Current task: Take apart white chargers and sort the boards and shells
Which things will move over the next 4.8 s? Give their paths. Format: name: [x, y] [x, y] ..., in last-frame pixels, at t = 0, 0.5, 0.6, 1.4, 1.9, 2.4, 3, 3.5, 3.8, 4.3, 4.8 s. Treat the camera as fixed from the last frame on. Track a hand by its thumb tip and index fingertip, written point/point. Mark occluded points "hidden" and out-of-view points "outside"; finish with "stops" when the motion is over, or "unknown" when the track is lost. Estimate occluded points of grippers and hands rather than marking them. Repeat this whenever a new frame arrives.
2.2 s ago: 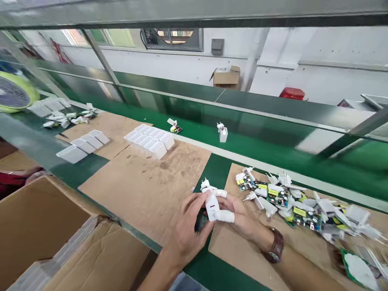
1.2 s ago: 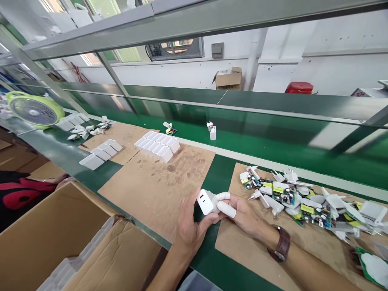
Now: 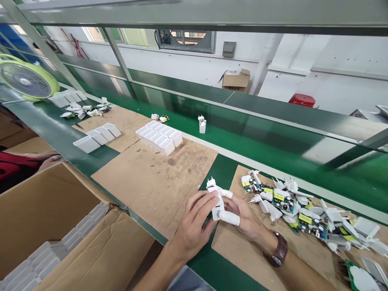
white charger shell: [217, 208] [217, 200] [217, 200] [216, 199] [214, 200] [216, 202] [214, 208] [215, 208] [215, 208] [214, 207] [211, 205]
circuit board with white plug cap: [212, 186] [211, 193] [213, 193] [210, 200] [211, 195] [209, 186] stops
left hand: [215, 215]/[221, 200] [217, 215]/[200, 182] [213, 215]/[202, 183] [217, 220]/[195, 184] [219, 225]/[193, 183] [212, 212]/[204, 189] [214, 215]/[208, 192] [214, 215]/[209, 191] [214, 215]/[209, 191] [216, 217]/[207, 190] [216, 216]/[206, 189]
right hand: [220, 214]/[211, 193] [221, 208]/[212, 199] [221, 207]/[211, 197] [221, 207]/[210, 195] [220, 209]/[210, 198] [220, 208]/[211, 197] [219, 212]/[212, 199] [219, 212]/[211, 199] [220, 211]/[210, 200] [221, 207]/[211, 203] [221, 207]/[211, 204]

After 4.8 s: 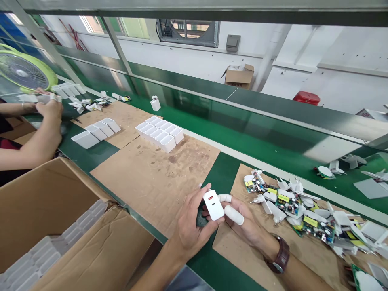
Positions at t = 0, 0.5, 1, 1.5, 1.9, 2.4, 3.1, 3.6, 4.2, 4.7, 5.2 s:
white charger shell: [213, 205] [217, 208] [219, 209] [216, 205] [216, 204] [215, 190] [216, 188] [213, 188] [216, 197] [217, 200] [219, 203]
circuit board with white plug cap: [211, 187] [212, 186] [214, 187] hidden hidden hidden hidden hidden [220, 183] stops
left hand: [218, 217]/[208, 188] [215, 216]/[216, 195] [215, 216]/[218, 196] [219, 216]/[213, 189] [219, 213]/[213, 188] [213, 203]/[209, 175] [213, 200]/[210, 176] [209, 200]/[205, 174] [217, 207]/[217, 182] [217, 208]/[218, 185] [217, 209]/[221, 190]
right hand: [224, 208]/[213, 204] [223, 213]/[215, 200] [221, 217]/[218, 201] [223, 206]/[216, 203] [223, 203]/[214, 201] [226, 200]/[216, 195] [229, 200]/[217, 192] [229, 201]/[215, 190] [228, 201]/[217, 193] [228, 202]/[218, 194] [220, 210]/[217, 194]

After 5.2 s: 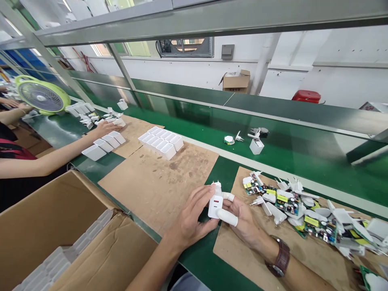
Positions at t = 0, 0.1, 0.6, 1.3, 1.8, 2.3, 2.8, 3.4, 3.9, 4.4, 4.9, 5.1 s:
white charger shell: [215, 206] [215, 207] [214, 207] [216, 208] [199, 220] [176, 210] stops
circuit board with white plug cap: [217, 188] [217, 187] [219, 185] [224, 193] [224, 196] [219, 201] [216, 199] [217, 200] [217, 198] [219, 197] [213, 199] [205, 202]
left hand: [215, 212]/[217, 193] [215, 213]/[217, 193] [212, 210]/[219, 193] [220, 210]/[212, 188] [202, 220]/[196, 196] [213, 212]/[213, 194] [207, 207]/[215, 192] [207, 206]/[215, 195] [212, 211]/[212, 206] [213, 210]/[217, 209] [204, 211]/[202, 204] [197, 216]/[196, 208]
right hand: [218, 213]/[215, 197] [217, 214]/[215, 197] [217, 218]/[215, 193] [223, 202]/[219, 195] [234, 187]/[227, 183] [230, 192]/[226, 192] [216, 216]/[221, 187] [216, 217]/[219, 185] [219, 215]/[222, 188] [219, 213]/[222, 186] [225, 207]/[228, 186] [224, 211]/[226, 181]

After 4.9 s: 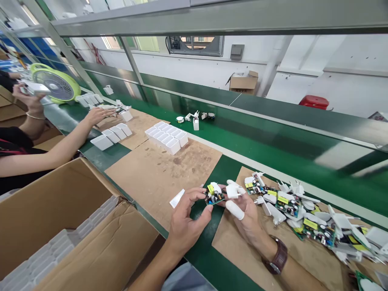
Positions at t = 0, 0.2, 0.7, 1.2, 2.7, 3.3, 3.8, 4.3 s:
white charger shell: [178, 199] [178, 199] [178, 199] [178, 199] [198, 208] [201, 215] [200, 206] [201, 207]
circuit board with white plug cap: [215, 194] [207, 196] [213, 209] [213, 209] [213, 207] [215, 210] [215, 206] [215, 206]
left hand: [206, 205]/[204, 198] [199, 209]/[199, 201] [203, 221]/[202, 209] [201, 224]/[199, 202] [198, 215]/[207, 191] [207, 221]/[207, 195] [204, 212]/[204, 188] [205, 212]/[206, 188]
right hand: [226, 203]/[230, 183] [225, 206]/[229, 179] [222, 223]/[219, 196] [224, 222]/[221, 193] [228, 221]/[220, 199] [233, 222]/[221, 204] [231, 217]/[221, 198] [229, 217]/[220, 197]

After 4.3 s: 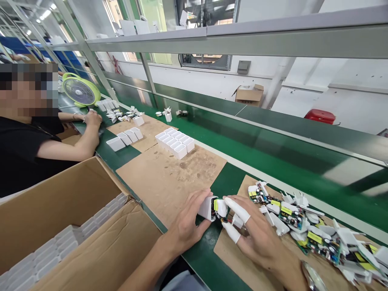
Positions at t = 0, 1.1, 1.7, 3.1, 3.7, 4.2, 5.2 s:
white charger shell: [207, 208] [208, 209] [210, 215] [207, 195] [210, 198] [210, 196] [215, 204]
circuit board with white plug cap: [219, 209] [220, 208] [218, 219] [200, 200] [203, 198] [203, 195] [210, 187]
left hand: [210, 215]/[212, 191] [212, 218]/[214, 193] [209, 230]/[217, 203] [208, 248]/[189, 188] [206, 223]/[192, 187] [205, 219]/[193, 186] [217, 214]/[215, 191]
right hand: [233, 222]/[226, 200] [235, 223]/[226, 200] [229, 219]/[217, 206] [221, 214]/[210, 203] [220, 220]/[213, 199] [217, 216]/[212, 199] [220, 209]/[216, 202]

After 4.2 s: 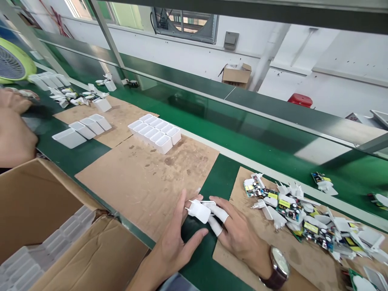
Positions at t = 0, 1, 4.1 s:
white charger shell: [208, 207] [215, 214] [180, 115]
circuit board with white plug cap: [199, 211] [210, 194] [181, 105]
circuit board with white plug cap: [322, 182] [322, 182] [310, 148]
left hand: [200, 228]/[183, 191] [214, 221]/[213, 198] [305, 156]/[292, 146]
right hand: [214, 220]/[208, 204] [219, 220]/[212, 208] [198, 211]/[194, 209]

